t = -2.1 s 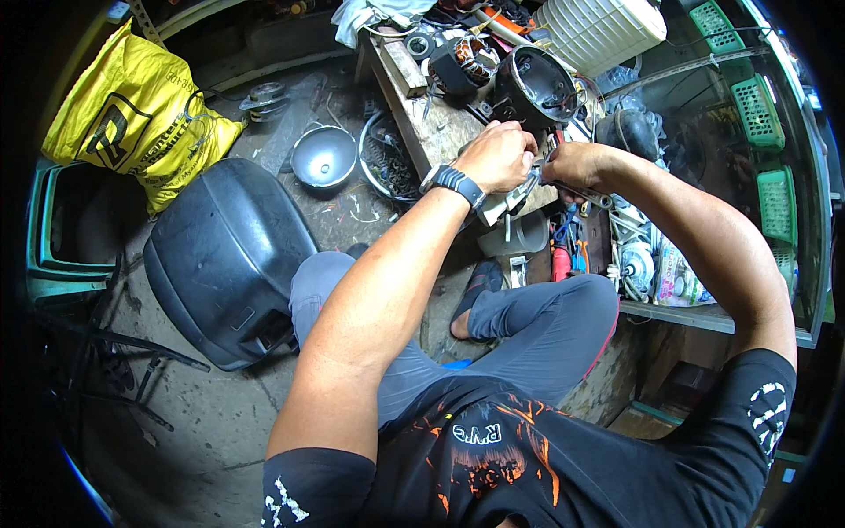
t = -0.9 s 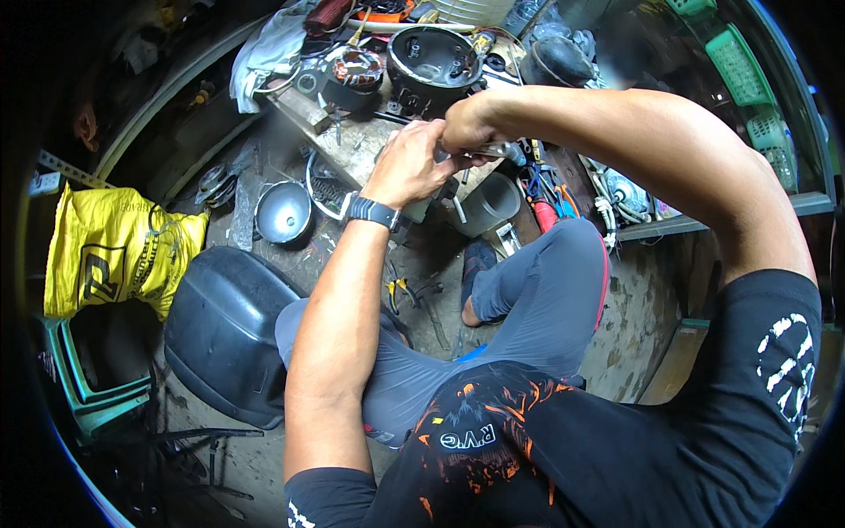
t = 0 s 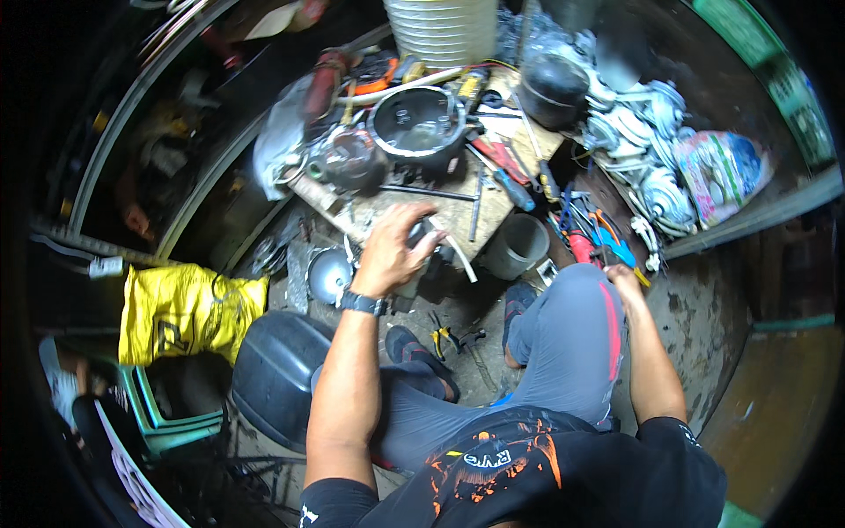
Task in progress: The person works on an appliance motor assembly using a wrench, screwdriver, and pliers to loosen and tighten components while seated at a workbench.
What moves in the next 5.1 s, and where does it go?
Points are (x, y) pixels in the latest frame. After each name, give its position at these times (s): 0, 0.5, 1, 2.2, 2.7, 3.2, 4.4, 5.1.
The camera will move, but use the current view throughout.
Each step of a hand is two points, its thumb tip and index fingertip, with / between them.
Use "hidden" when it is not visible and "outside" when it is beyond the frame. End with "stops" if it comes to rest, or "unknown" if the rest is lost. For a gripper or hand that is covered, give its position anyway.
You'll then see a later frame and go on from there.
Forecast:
flat metal wrench: (422, 230) (395, 238) (392, 243) (366, 240) (355, 238) (354, 241) (370, 238) (385, 234)
blue cloth: (617, 247) (617, 247) (617, 247) (617, 247) (617, 247) (609, 248) (614, 221) (636, 263)
metal motor assembly: (422, 257) (419, 263) (420, 263) (406, 261) (402, 260) (401, 261) (412, 262) (412, 265)
yellow-handled snips: (634, 271) (634, 271) (634, 271) (616, 292) (628, 298) stops
left hand: (435, 237)/(426, 212) (423, 237)/(417, 218) (421, 239)/(415, 217) (404, 235)/(397, 216) (393, 234)/(384, 216) (395, 234)/(386, 216) (409, 235)/(396, 216) (419, 235)/(410, 215)
right hand: (599, 265)/(599, 270) (559, 241)/(560, 246) (592, 233)/(593, 224) (609, 263)/(614, 257) (599, 275)/(609, 265) (604, 265)/(613, 258) (613, 254)/(623, 229) (650, 297)/(644, 286)

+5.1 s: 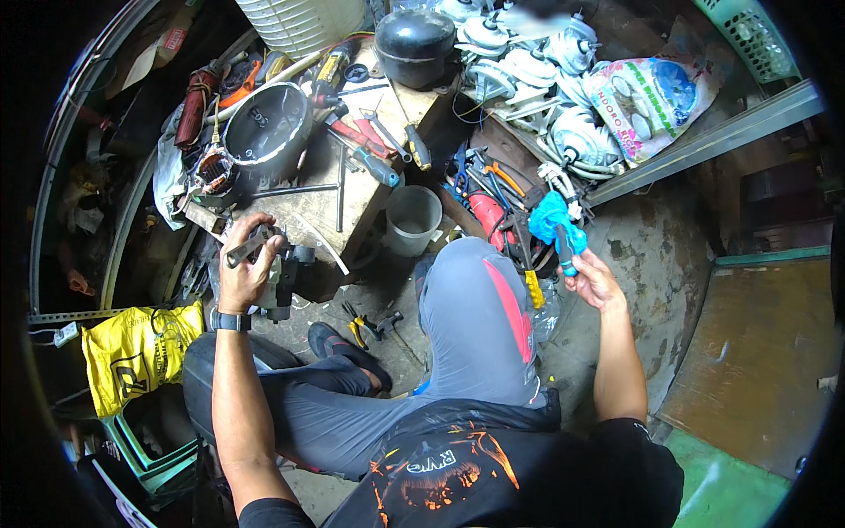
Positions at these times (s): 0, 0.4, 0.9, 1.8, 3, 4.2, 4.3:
teal and black long screwdriver: (564, 248) (543, 202) (559, 178) (271, 367) (244, 327) (275, 335) (277, 335)
flat metal wrench: (248, 246) (262, 235) (282, 224) (286, 215) (291, 212) (296, 216) (297, 216)
blue cloth: (553, 219) (517, 200) (531, 203) stops
metal motor assembly: (280, 271) (283, 275) (294, 267) (293, 260) (295, 260) (294, 274) (294, 274)
left hand: (280, 239)/(270, 220) (285, 235)/(274, 215) (293, 234)/(278, 210) (302, 226)/(285, 202) (304, 231)/(287, 204) (295, 232)/(277, 214) (295, 232)/(277, 215)
right hand: (575, 256)/(569, 244) (560, 200)/(567, 189) (545, 181)/(572, 165) (275, 429)/(266, 400) (228, 366)/(223, 353) (256, 359)/(270, 379) (257, 359)/(272, 379)

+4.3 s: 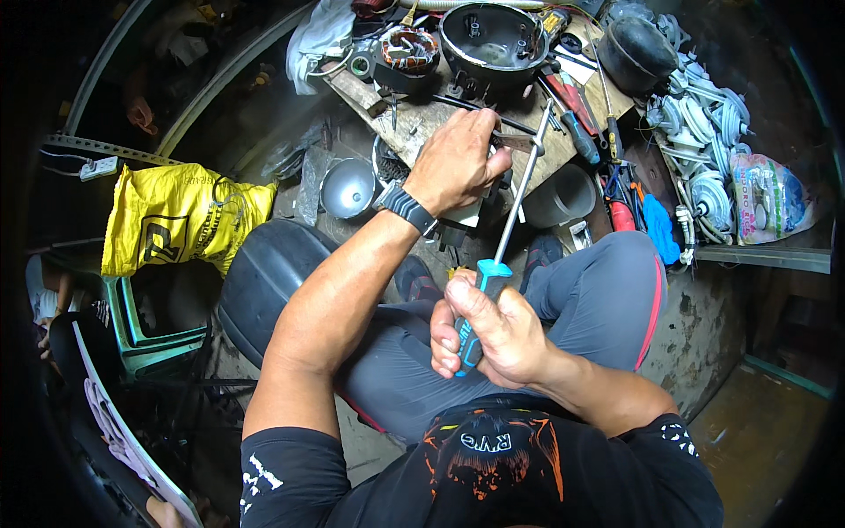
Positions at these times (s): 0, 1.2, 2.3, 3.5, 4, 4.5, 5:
teal and black long screwdriver: (499, 256) (525, 249) (510, 256) (541, 263) (643, 163) (572, 182) (541, 138)
flat metal wrench: (516, 140) (505, 139) (511, 135) (517, 143) (518, 145) (484, 153) (447, 162)
left hand: (507, 154)/(489, 127) (493, 181)/(476, 121) (502, 146)/(476, 129) (505, 156)/(476, 136) (504, 156)/(475, 137) (503, 155)/(480, 133) (486, 138)/(472, 126)
right hand: (456, 276)/(454, 307) (490, 293)/(497, 315) (484, 279)/(471, 309) (543, 329)/(547, 312) (681, 191)/(690, 168) (606, 223)/(620, 197) (572, 168)/(584, 152)

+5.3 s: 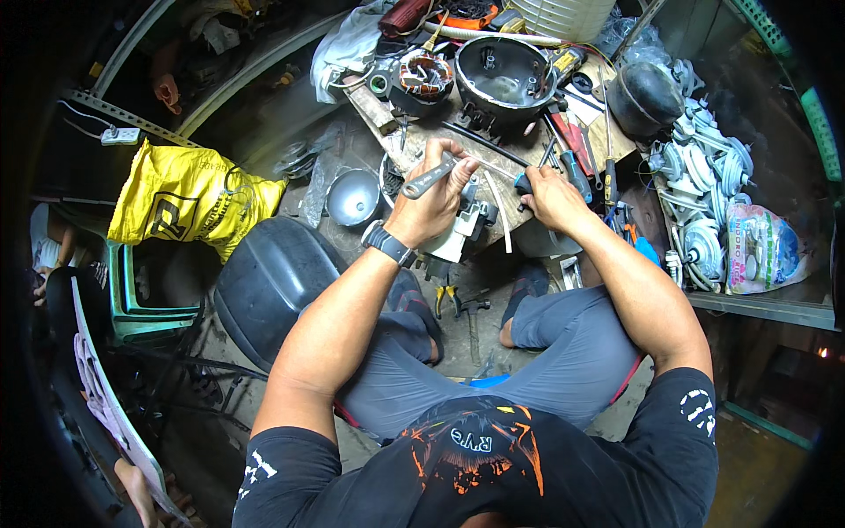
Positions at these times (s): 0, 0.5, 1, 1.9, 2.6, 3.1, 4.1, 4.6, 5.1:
flat metal wrench: (429, 177) (470, 187) (505, 150) (483, 152) stops
metal motor assembly: (461, 224) (457, 231) (465, 226) (463, 216) (471, 210) stops
left hand: (475, 164)/(455, 151) (479, 174)/(461, 150) (491, 196)/(469, 149) (472, 164)/(451, 145) (480, 164)/(463, 146) (484, 165)/(465, 148) (484, 164)/(466, 147) (481, 164)/(468, 138) (482, 163)/(468, 140)
right hand: (524, 198)/(532, 178) (471, 146)/(477, 154) (520, 164)/(510, 149) (501, 161)/(515, 167) (496, 149)/(517, 147) (498, 149)/(517, 146) (500, 150)/(518, 151) (488, 152)/(512, 150) (495, 154)/(515, 150)

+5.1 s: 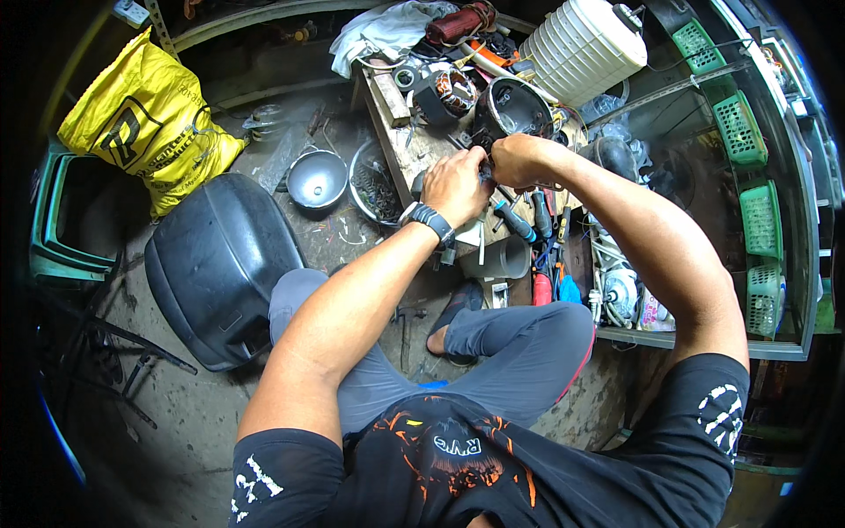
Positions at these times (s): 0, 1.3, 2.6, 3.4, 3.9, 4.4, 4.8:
teal and black long screwdriver: (502, 209) (502, 209) (502, 209) (516, 226) (471, 273) (502, 239) (531, 232)
flat metal wrench: (486, 170) (485, 178) (516, 178) (497, 176) (489, 174) (492, 177) (500, 181)
metal motor assembly: (469, 219) (463, 223) (461, 224) (455, 218) (452, 214) (455, 216) (455, 221)
right hand: (500, 179)/(514, 180) (498, 177)/(507, 188) (480, 161)/(501, 161) (518, 249)/(528, 247) (447, 321)/(434, 311) (487, 270)/(463, 257) (504, 265)/(490, 262)

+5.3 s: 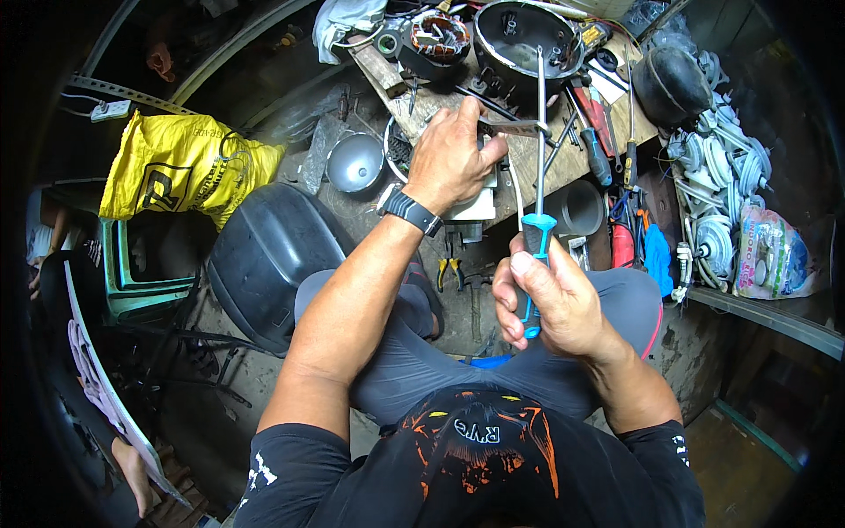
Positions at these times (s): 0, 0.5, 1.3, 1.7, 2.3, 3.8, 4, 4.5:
teal and black long screwdriver: (540, 205) (553, 198) (556, 181) (553, 177) (555, 187) (580, 159) (583, 141) (558, 115)
flat metal wrench: (514, 127) (513, 122) (499, 114) (500, 112) (505, 122) (508, 109) (523, 144) (494, 96)
metal motor assembly: (473, 191) (476, 189) (478, 182) (484, 174) (484, 173) (487, 167) (484, 179) (484, 183)
left hand: (502, 140)/(477, 117) (501, 134)/(473, 118) (502, 143)/(464, 115) (506, 172)/(454, 109) (501, 174)/(457, 110) (496, 174)/(456, 113) (497, 177)/(466, 125) (478, 122)/(465, 121)
right hand: (515, 256)/(509, 258) (540, 252)/(529, 257) (552, 226)/(548, 241) (544, 226)/(539, 241) (545, 233)/(535, 246) (585, 203)/(589, 228) (589, 182)/(595, 200) (567, 172)/(561, 166)

